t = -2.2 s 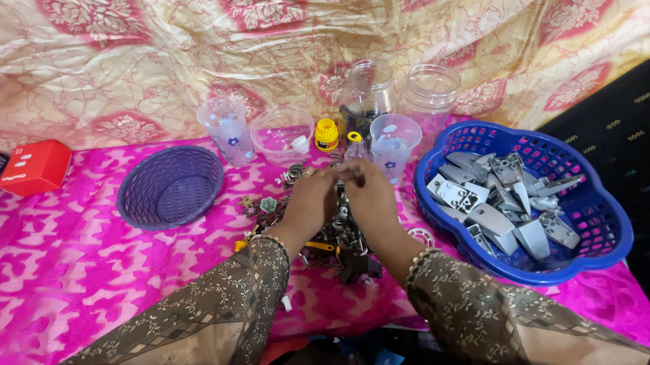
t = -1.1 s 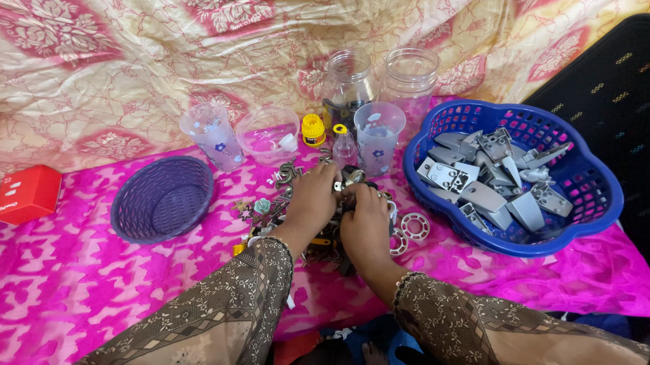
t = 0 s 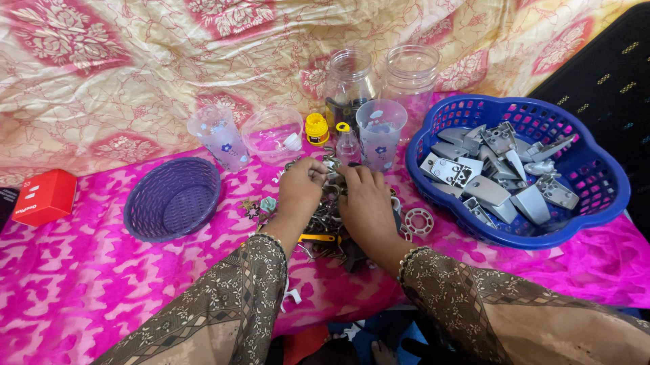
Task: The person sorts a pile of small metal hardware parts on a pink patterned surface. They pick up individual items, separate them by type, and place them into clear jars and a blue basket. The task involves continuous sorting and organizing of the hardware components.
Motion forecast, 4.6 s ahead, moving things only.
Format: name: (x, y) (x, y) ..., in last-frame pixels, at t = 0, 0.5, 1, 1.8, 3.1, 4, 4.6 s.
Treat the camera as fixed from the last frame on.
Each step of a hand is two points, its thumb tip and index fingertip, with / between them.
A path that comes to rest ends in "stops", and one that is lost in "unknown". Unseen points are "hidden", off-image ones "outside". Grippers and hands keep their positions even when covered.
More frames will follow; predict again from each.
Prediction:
small black plastic fitting: hidden hidden hidden (325, 174) (328, 121) hidden hidden
left hand: (320, 175)/(323, 170) (318, 176)/(322, 175) (323, 180)/(327, 164) (319, 178)/(327, 167) (311, 176)/(307, 174) (297, 173)/(298, 171) (300, 204)/(294, 198)
right hand: (347, 198)/(341, 174) (348, 192)/(344, 184) (350, 185)/(343, 173) (348, 186)/(341, 174) (325, 129)/(326, 119) (365, 59)/(357, 46) (342, 141)/(328, 144)

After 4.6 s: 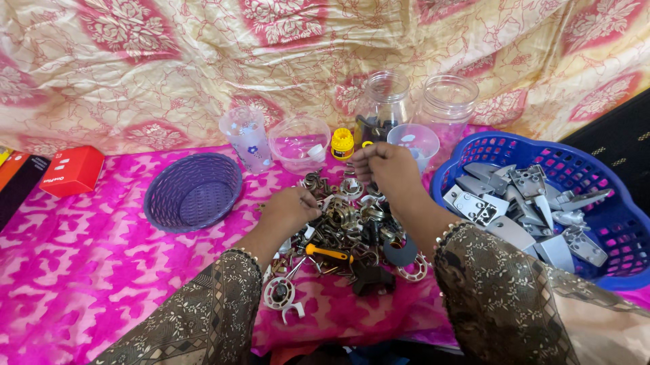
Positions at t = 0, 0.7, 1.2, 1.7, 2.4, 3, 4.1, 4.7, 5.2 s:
black plastic clip: hidden hidden hidden (370, 215) (350, 191) (385, 73) hidden hidden hidden
left hand: (318, 213)/(313, 206) (340, 224)/(345, 205) (365, 237)/(371, 211) (364, 227)/(368, 203) (346, 189)/(338, 186) (318, 181)/(318, 179) (369, 245)/(364, 222) (359, 224)/(352, 210) (319, 196)/(313, 186)
right hand: (371, 158)/(357, 159) (377, 204)/(364, 202) (394, 202)/(377, 201) (394, 203)/(379, 201) (360, 185)/(357, 182) (401, 76)/(399, 69) (372, 180)/(358, 180) (393, 212)/(379, 200) (378, 217)/(361, 201)

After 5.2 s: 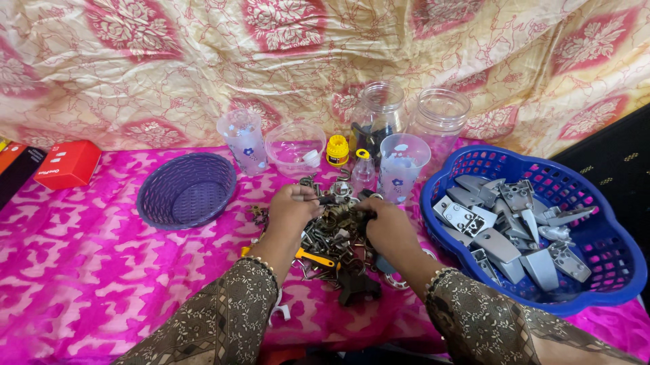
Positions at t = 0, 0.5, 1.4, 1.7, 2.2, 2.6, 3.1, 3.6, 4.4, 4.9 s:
black plastic clip: (327, 200) (349, 198) hidden hidden hidden hidden hidden hidden hidden hidden
small dark hardware piece: hidden hidden hidden hidden hidden hidden (297, 204) (332, 204) hidden hidden
left hand: (318, 200)/(312, 190) (325, 197)/(332, 196) (297, 188)/(303, 186) (286, 190)/(290, 188) (297, 239)/(296, 229) (314, 219)/(309, 215) (313, 209)/(314, 204) (338, 209)/(337, 202) (319, 192)/(324, 193) (337, 212)/(340, 208)
right hand: (375, 223)/(359, 206) (347, 203)/(344, 191) (408, 94)/(404, 77) (401, 98)/(392, 88) (350, 184)/(335, 181) (339, 222)/(324, 213) (348, 226)/(336, 224) (348, 203)/(343, 201) (418, 93)/(410, 77) (402, 115)/(389, 97)

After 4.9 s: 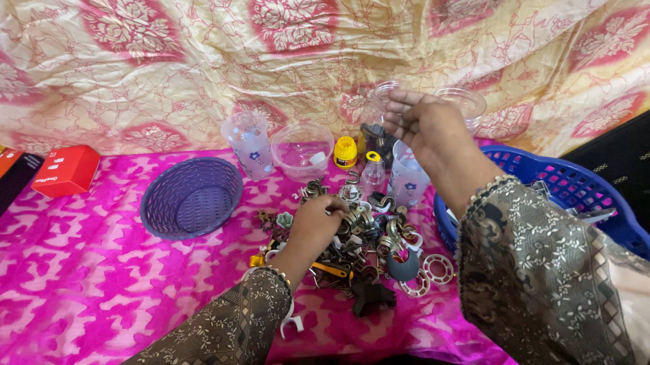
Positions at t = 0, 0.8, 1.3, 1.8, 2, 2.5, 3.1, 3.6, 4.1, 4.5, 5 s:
black plastic clip: hidden hidden (332, 199) (332, 206) (333, 209) (359, 206) (373, 134) hidden hidden hidden hidden
left hand: (341, 214)/(344, 210) (353, 239)/(353, 224) (332, 207)/(336, 197) (334, 204)/(338, 204) (337, 214)/(340, 202) (348, 203)/(346, 204) (330, 180)/(335, 194) (331, 192)/(337, 196) (362, 218)/(378, 197) (373, 216)/(374, 192) (374, 207)/(371, 193)
right hand: (406, 115)/(393, 97) (392, 221)/(375, 219) (379, 232)/(363, 220) (368, 223)/(357, 212) (363, 222)/(357, 211) (351, 212)/(346, 198) (380, 148)/(377, 134) (411, 90)/(411, 79) (393, 184)/(376, 183) (402, 217)/(386, 216) (398, 221)/(383, 216)

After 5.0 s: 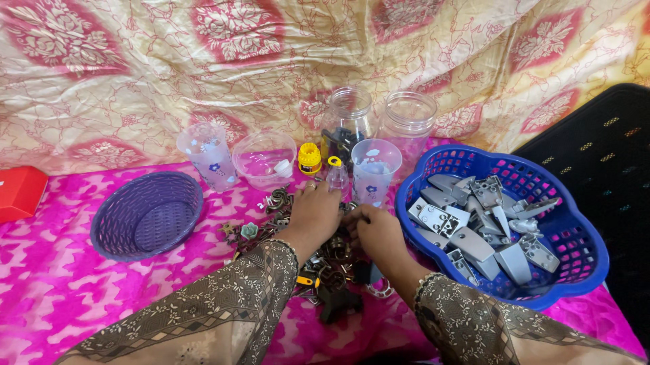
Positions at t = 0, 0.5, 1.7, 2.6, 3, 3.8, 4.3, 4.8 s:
large black plastic bracket: (339, 303) (339, 303) (339, 303) (339, 303) (339, 303) (339, 303) (324, 299) (329, 264)
curved black plastic clip: (331, 207) (320, 206) (333, 164) hidden hidden hidden hidden hidden
left hand: (337, 213)/(334, 200) (321, 207)/(316, 200) (288, 207)/(293, 210) (330, 262)/(330, 249) (340, 292)/(339, 260) (340, 279)/(330, 264) (339, 303)/(329, 261) (330, 275)/(332, 241)
right hand: (362, 225)/(346, 221) (358, 226)/(344, 223) (341, 168)/(344, 156) (358, 133)/(347, 125) (346, 185)/(334, 185) (347, 222)/(335, 222) (360, 278)/(351, 245) (352, 244)/(342, 215)

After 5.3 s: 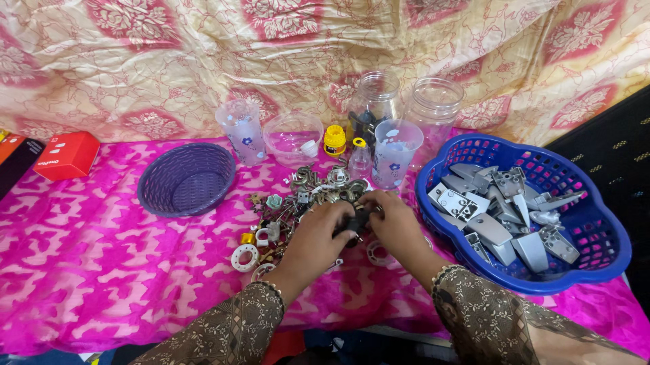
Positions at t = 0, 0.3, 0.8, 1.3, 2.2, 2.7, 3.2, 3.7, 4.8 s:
large black plastic bracket: (353, 221) (337, 195) (333, 188) (348, 125) hidden hidden hidden hidden hidden
dark gray crescent plate: (388, 250) (388, 250) (388, 250) (388, 250) (388, 250) (388, 250) (355, 222) (324, 195) (365, 111)
left hand: (351, 237)/(349, 214) (337, 205)/(326, 178) (331, 182)/(323, 174) (331, 159)/(314, 143) (316, 167)/(311, 156) (363, 236)/(379, 214) (347, 236)/(363, 216) (327, 203)/(324, 174) (321, 183)/(322, 184)
right hand: (374, 215)/(364, 199) (354, 197)/(347, 194) (344, 196)/(341, 188) (368, 135)/(367, 128) (407, 82)/(385, 71) (374, 133)/(354, 129) (380, 191)/(366, 189) (364, 205)/(353, 198) (383, 121)/(375, 109)

